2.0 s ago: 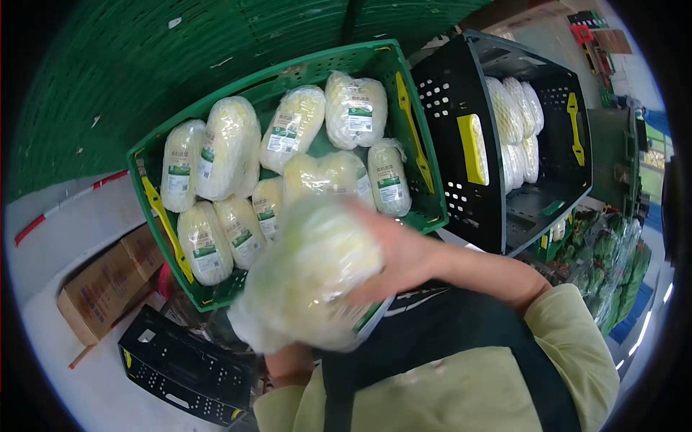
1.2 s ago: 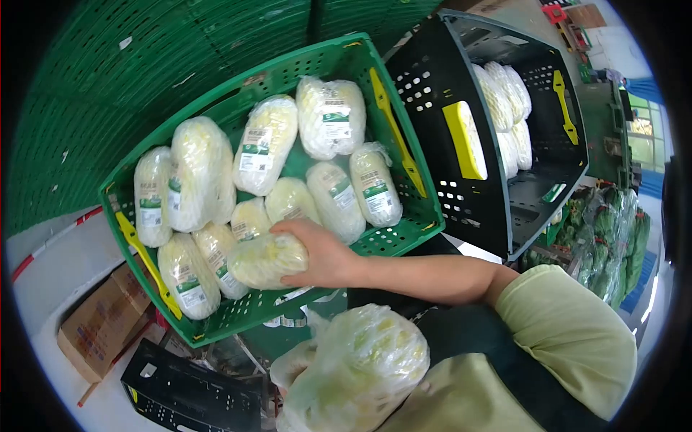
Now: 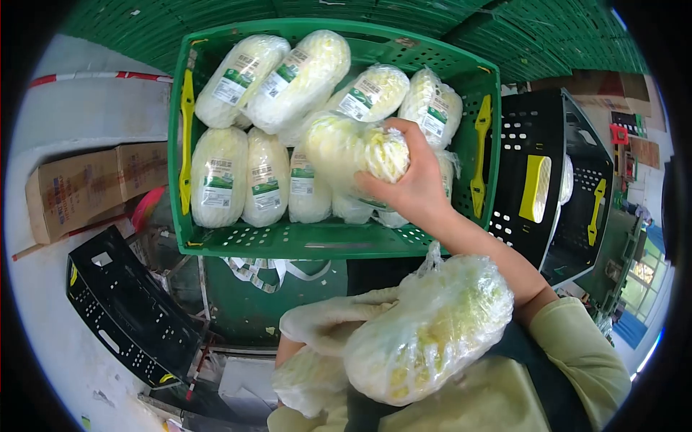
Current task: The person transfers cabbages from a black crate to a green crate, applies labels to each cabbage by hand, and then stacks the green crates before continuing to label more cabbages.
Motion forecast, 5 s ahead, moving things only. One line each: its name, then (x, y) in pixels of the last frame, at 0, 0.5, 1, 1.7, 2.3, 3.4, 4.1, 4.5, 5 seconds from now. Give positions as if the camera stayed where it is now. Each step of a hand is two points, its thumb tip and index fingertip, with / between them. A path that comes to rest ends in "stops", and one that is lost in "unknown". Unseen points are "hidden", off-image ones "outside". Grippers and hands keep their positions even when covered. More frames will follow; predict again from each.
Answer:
large wrapped cabbage pack: (430, 327) (412, 317) (389, 318) (389, 306) (427, 201) (398, 181) (393, 186) (379, 194) (379, 194)
large wrapped cabbage pack: (351, 151) (265, 169) (237, 160) (294, 187) stops
wrapped cabbage: (311, 380) (304, 383) (307, 391) (313, 388) (322, 349) (439, 196) stops
left hand: (371, 351)/(408, 317) (351, 351)/(383, 305) (369, 340)/(395, 302) (390, 309)/(412, 290) (341, 278)/(382, 280) (425, 201)/(422, 155) (414, 210)/(413, 165) (389, 191)/(382, 145) (303, 107)/(268, 59)
right hand: (363, 178)/(384, 130) (279, 195)/(289, 138) (255, 182)/(266, 118) (319, 165)/(336, 132) (472, 162)/(453, 147) (444, 181)/(465, 171) (422, 126)/(417, 111) (368, 118)/(363, 99) (365, 118)/(359, 98)

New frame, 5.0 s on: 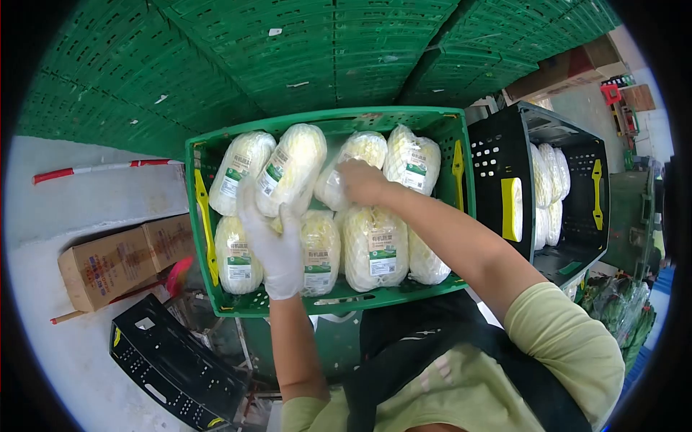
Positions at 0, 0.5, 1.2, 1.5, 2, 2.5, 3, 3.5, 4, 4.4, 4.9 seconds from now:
strip of labels: (298, 323) (298, 323) (298, 323) (298, 323) (298, 323) (298, 323) (298, 323) (328, 308) (423, 367) (504, 327) (508, 332)
green and white sticker label: hidden hidden hidden hidden hidden hidden hidden hidden hidden (550, 278) (477, 244)
left hand: (287, 208)/(252, 180) (280, 191)/(272, 150) (271, 185)/(268, 148) (283, 195)/(271, 160) (252, 183)/(235, 161) (267, 390)/(262, 386) (313, 370)/(310, 365) (329, 310)/(325, 307) (424, 365)/(413, 352) (497, 343)/(497, 333) (506, 345)/(500, 335)
right hand: (348, 186)/(340, 169) (321, 206)/(297, 203) (253, 236)/(254, 213) (309, 252)/(297, 236) (514, 216)/(513, 193) (545, 255)/(548, 258) (447, 347)/(449, 351) (440, 347)/(443, 346) (446, 366)/(450, 361) (581, 264)/(581, 259) (488, 233)/(485, 211)

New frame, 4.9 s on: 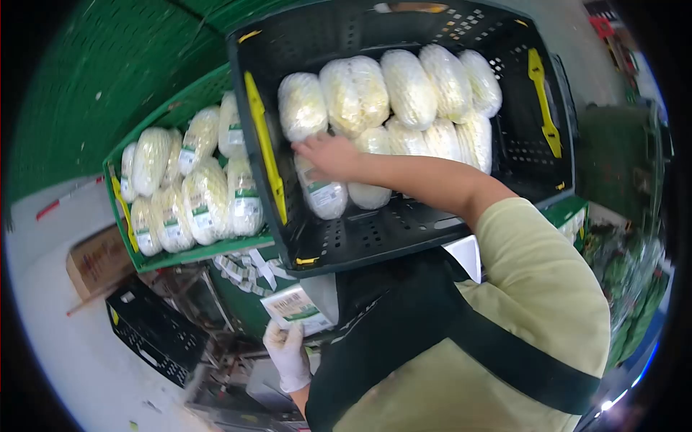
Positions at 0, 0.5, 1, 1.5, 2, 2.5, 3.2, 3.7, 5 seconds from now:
net-sleeved cabbage: (322, 184) (322, 184) (322, 184) (322, 184) (322, 184) (322, 184) (319, 182) (263, 180) hidden
open green crate with yellow latches: (189, 178) (189, 178) (189, 178) (189, 178) (189, 178) (189, 178) (189, 178) (189, 178) (182, 195)
strip of labels: (297, 308) (255, 296) (201, 307) (179, 288) (221, 264) (238, 276) (238, 276) (238, 276) hidden
green and white sticker label: (321, 190) hidden hidden hidden hidden (300, 216) (325, 199) hidden hidden
left hand: (298, 323)/(291, 308) (261, 311)/(259, 300) (204, 301)/(203, 297) (184, 270)/(185, 270) (226, 250)/(229, 257) (209, 257)/(201, 256) (303, 258)/(291, 224) (276, 267)/(246, 232) (103, 230)/(106, 232)
right hand: (314, 176)/(301, 151) (259, 278)/(234, 253) (228, 311)/(222, 299) (245, 301)/(240, 291) (270, 297)/(264, 285) (350, 179)/(356, 171) (297, 174)/(329, 144) (226, 136)/(226, 142) (200, 181)/(215, 171)

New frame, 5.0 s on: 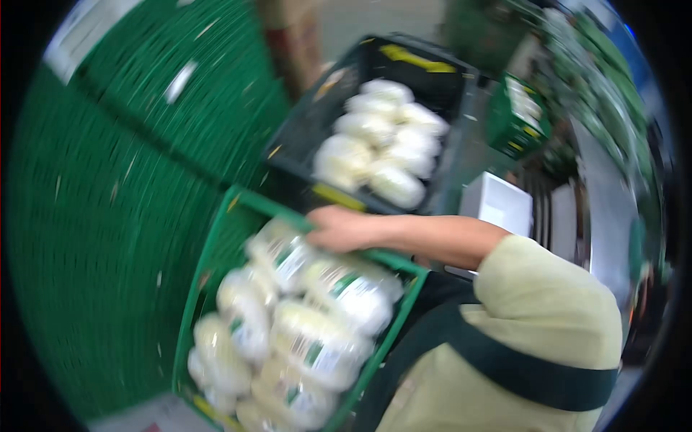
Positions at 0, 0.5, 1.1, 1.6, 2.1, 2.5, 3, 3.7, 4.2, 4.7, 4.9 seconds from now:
open green crate with yellow latches: (290, 324) (431, 213) (548, 87) (539, 74) (509, 71) (519, 60) (505, 94) (512, 118) (509, 121) (513, 129) (517, 124)

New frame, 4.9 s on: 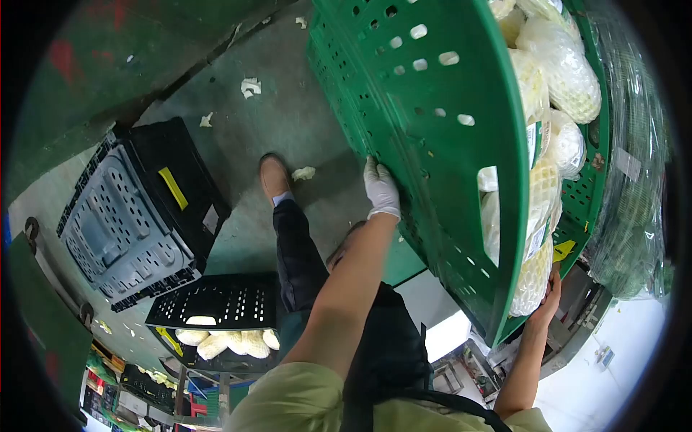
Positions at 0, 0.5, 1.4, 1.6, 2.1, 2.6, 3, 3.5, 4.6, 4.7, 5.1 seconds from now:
open green crate with yellow latches: (492, 146) (492, 142) (506, 138) (501, 140) (452, 140) (522, 148) (515, 156) (511, 155) (491, 179) stops
left hand: (379, 166)/(373, 155) (348, 121)/(353, 126) (345, 124)/(359, 126) (343, 125)/(358, 127) (321, 170)/(334, 166) (399, 28)/outside (339, 25)/outside outside (343, 419)/(341, 413) (356, 422)/(354, 417) (396, 419)/(394, 414)
right hand: (556, 271)/(551, 277) (556, 269)/(549, 270) (555, 271)/(548, 261) (556, 267)/(548, 269) (555, 276)/(547, 284) (551, 277)/(545, 286) (550, 280)/(542, 286) (541, 287)/(526, 291) (537, 290)/(528, 301) (528, 330)/(530, 330) outside

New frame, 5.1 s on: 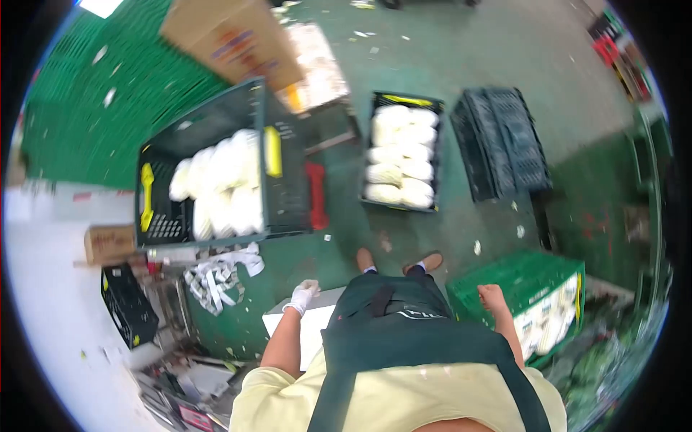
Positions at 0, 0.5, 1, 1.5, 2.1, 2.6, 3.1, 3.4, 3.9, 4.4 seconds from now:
folded green crate: hidden hidden hidden hidden (76, 64) (72, 68) (92, 49) (90, 50) (92, 51) (82, 69)
left hand: (316, 284)/(316, 282) (229, 314)/(231, 309) (180, 328)/(181, 324) (166, 316)/(169, 316) (114, 256)/(115, 253) (106, 234)/(108, 230) (59, 128)/(63, 119) (59, 98)/(64, 96) (62, 87)/(69, 81) (52, 119)/(57, 113)
right hand: (479, 288)/(481, 297) (278, 157)/(289, 155) (158, 236)/(155, 231) (123, 212)/(121, 210) (73, 64)/(78, 51) (64, 58)/(73, 50) (101, 15)/outside (107, 8)/outside (101, 13)/(120, 4) (84, 43)/(101, 26)

